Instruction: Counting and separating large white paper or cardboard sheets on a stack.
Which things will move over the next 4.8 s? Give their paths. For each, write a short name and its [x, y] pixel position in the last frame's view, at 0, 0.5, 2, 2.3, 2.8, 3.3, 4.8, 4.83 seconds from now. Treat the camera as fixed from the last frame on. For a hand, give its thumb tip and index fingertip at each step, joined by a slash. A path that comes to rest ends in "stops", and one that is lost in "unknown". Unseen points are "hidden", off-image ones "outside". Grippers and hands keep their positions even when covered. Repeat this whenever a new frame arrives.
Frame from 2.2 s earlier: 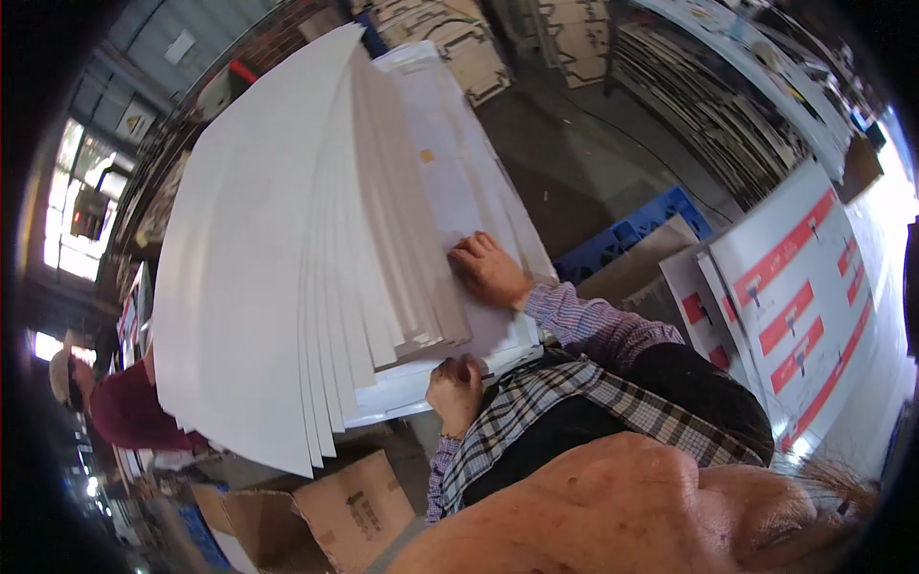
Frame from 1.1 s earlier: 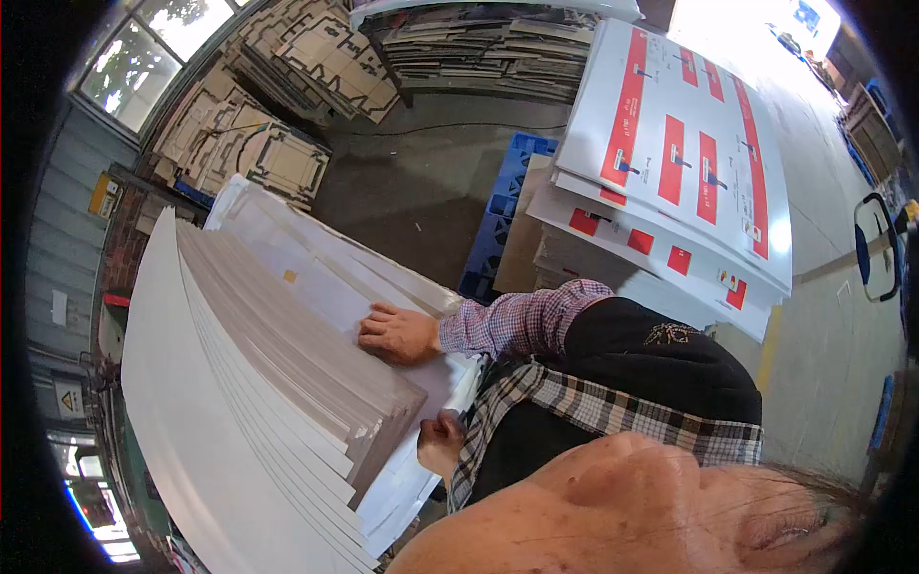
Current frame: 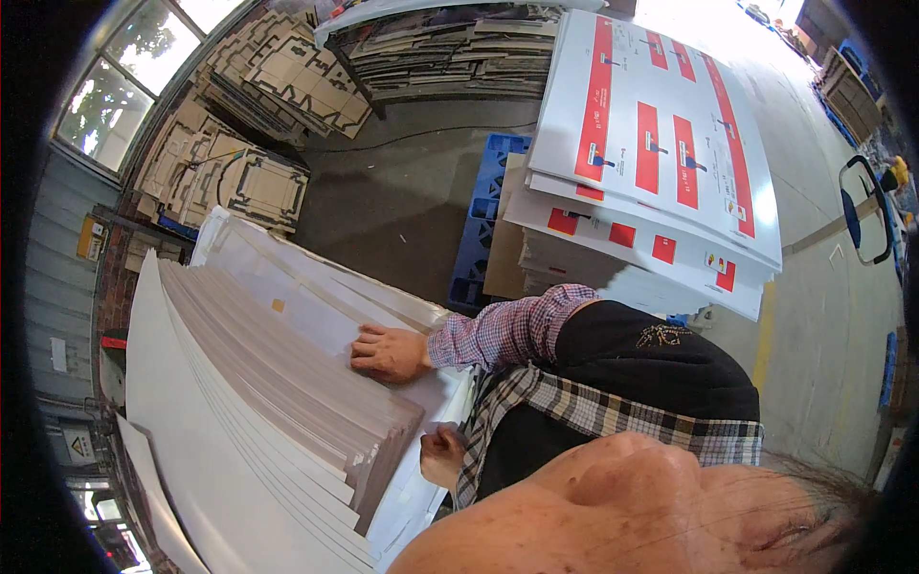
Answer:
left hand: [443, 427]/[443, 442] [441, 428]/[442, 445] [437, 429]/[439, 446] [440, 428]/[441, 446] [440, 429]/[441, 444] [446, 425]/[445, 431] [443, 410]/[441, 415] [444, 409]/[442, 414]
right hand: [372, 374]/[359, 366] [370, 374]/[356, 367] [369, 376]/[356, 369] [370, 377]/[357, 368] [370, 377]/[357, 369] [384, 369]/[367, 366] [391, 349]/[361, 347] [392, 348]/[362, 346]

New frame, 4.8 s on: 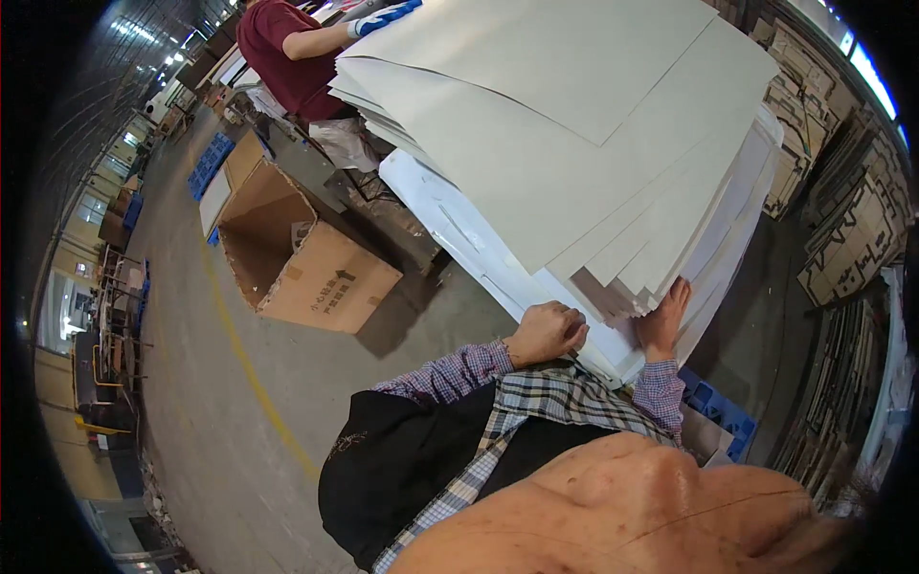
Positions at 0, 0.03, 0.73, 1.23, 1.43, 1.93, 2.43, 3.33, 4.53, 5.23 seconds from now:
left hand: [582, 329]/[575, 323] [582, 330]/[575, 323] [585, 330]/[579, 324] [577, 335]/[570, 327] [524, 291]/[511, 294] [545, 263]/[568, 247] [556, 271]/[569, 259] [574, 294]/[613, 264] [586, 274]/[601, 254] [625, 304]/[643, 267]

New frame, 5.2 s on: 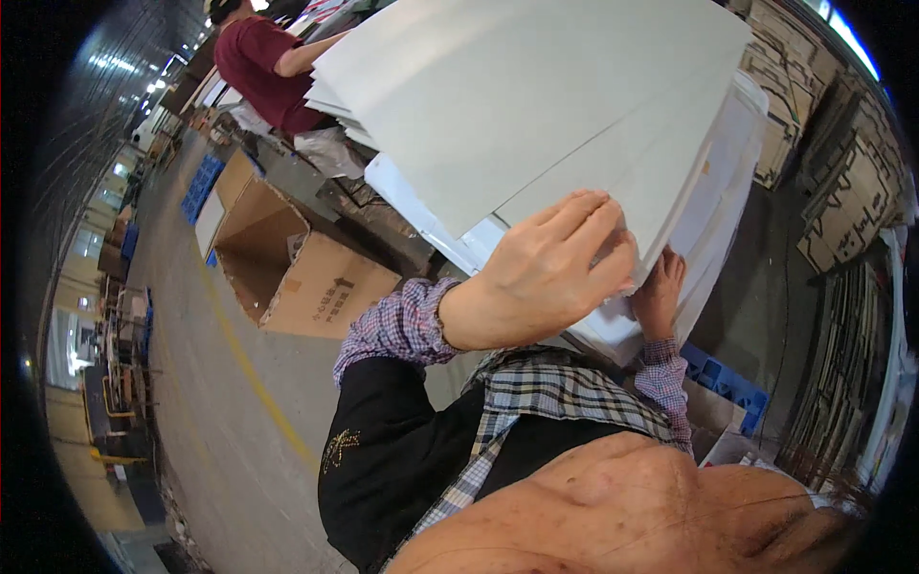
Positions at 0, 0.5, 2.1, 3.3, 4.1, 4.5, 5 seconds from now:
large white cardboard sheets: [531, 108] [529, 104] [525, 119] [570, 95] [587, 77] [593, 67] [566, 46]
left hand: [613, 283]/[626, 244] [613, 280]/[623, 243] [587, 251]/[623, 232] [609, 259]/[644, 249] [612, 238]/[645, 241] [596, 216]/[635, 206] [512, 165]/[541, 158]
right hand: [640, 268]/[652, 242] [641, 270]/[653, 241] [640, 270]/[651, 243] [632, 269]/[646, 243] [628, 265]/[641, 244] [622, 257]/[636, 240] [621, 253]/[633, 238]

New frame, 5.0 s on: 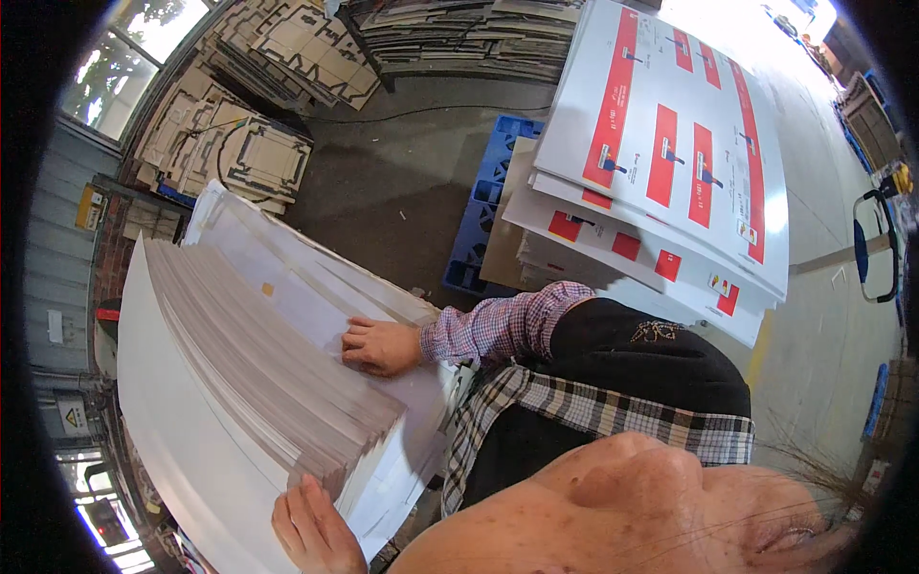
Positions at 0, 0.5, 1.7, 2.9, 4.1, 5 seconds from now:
large white cardboard sheets: [201, 430] [197, 434] [248, 536] [258, 532] [268, 534] [258, 527]
left hand: [305, 495]/[292, 477] [307, 501]/[314, 505] [333, 517]/[311, 517] [334, 510]/[310, 506] [341, 510]/[320, 507] [330, 491]/[317, 492]
right hand: [364, 370]/[346, 363] [361, 370]/[350, 362] [318, 399]/[303, 392] [359, 484]/[323, 472] [332, 462]/[309, 466] [348, 475]/[324, 466]

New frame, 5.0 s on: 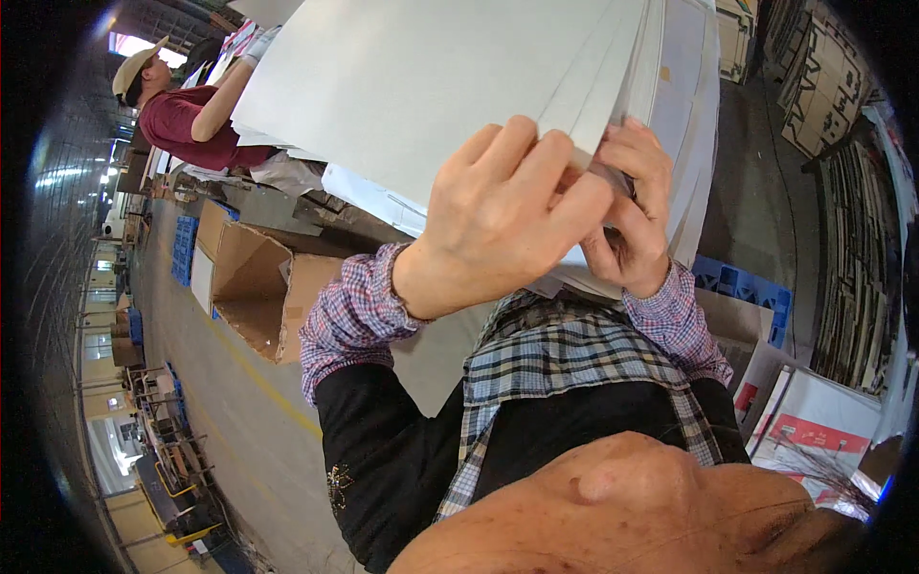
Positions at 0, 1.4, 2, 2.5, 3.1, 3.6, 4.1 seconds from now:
left hand: [553, 199]/[562, 186] [538, 187]/[542, 182] [567, 179]/[582, 165] [531, 201]/[549, 172] [566, 190]/[568, 173] [537, 205]/[557, 171] [546, 187]/[554, 170]
right hand: [561, 213]/[571, 181] [566, 216]/[575, 177] [552, 211]/[566, 179] [586, 207]/[583, 167] [565, 210]/[572, 175] [588, 202]/[588, 163] [571, 214]/[579, 176]

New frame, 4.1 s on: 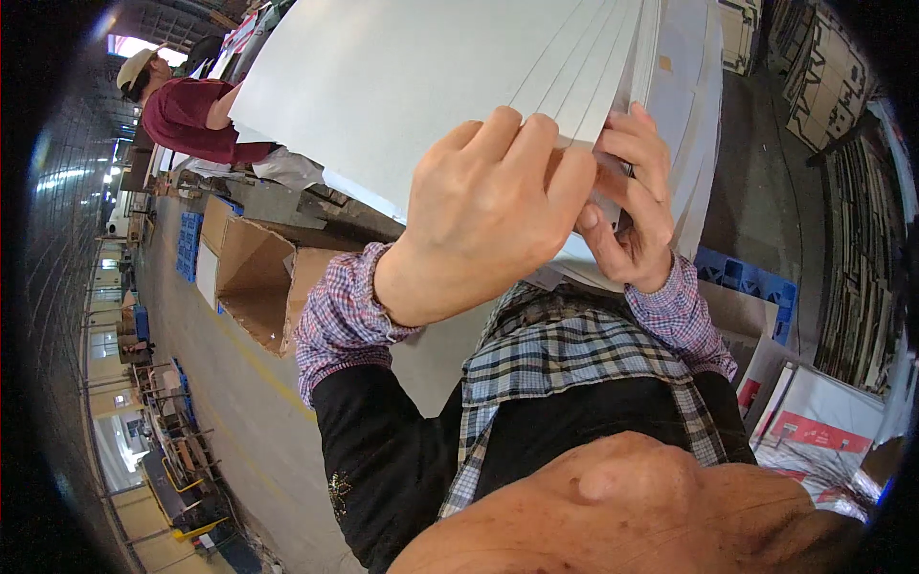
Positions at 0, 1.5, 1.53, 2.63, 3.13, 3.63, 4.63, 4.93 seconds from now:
left hand: [540, 179]/[547, 162] [522, 192]/[536, 167] [521, 191]/[534, 168] [528, 191]/[541, 161] [537, 169]/[550, 159] [557, 184]/[563, 163] [548, 173]/[565, 160] [514, 181]/[533, 163]
right hand: [567, 206]/[574, 167] [579, 197]/[587, 151] [582, 195]/[593, 148] [581, 193]/[603, 141] [561, 202]/[568, 159] [561, 203]/[569, 164] [558, 205]/[571, 165] [574, 196]/[571, 161]

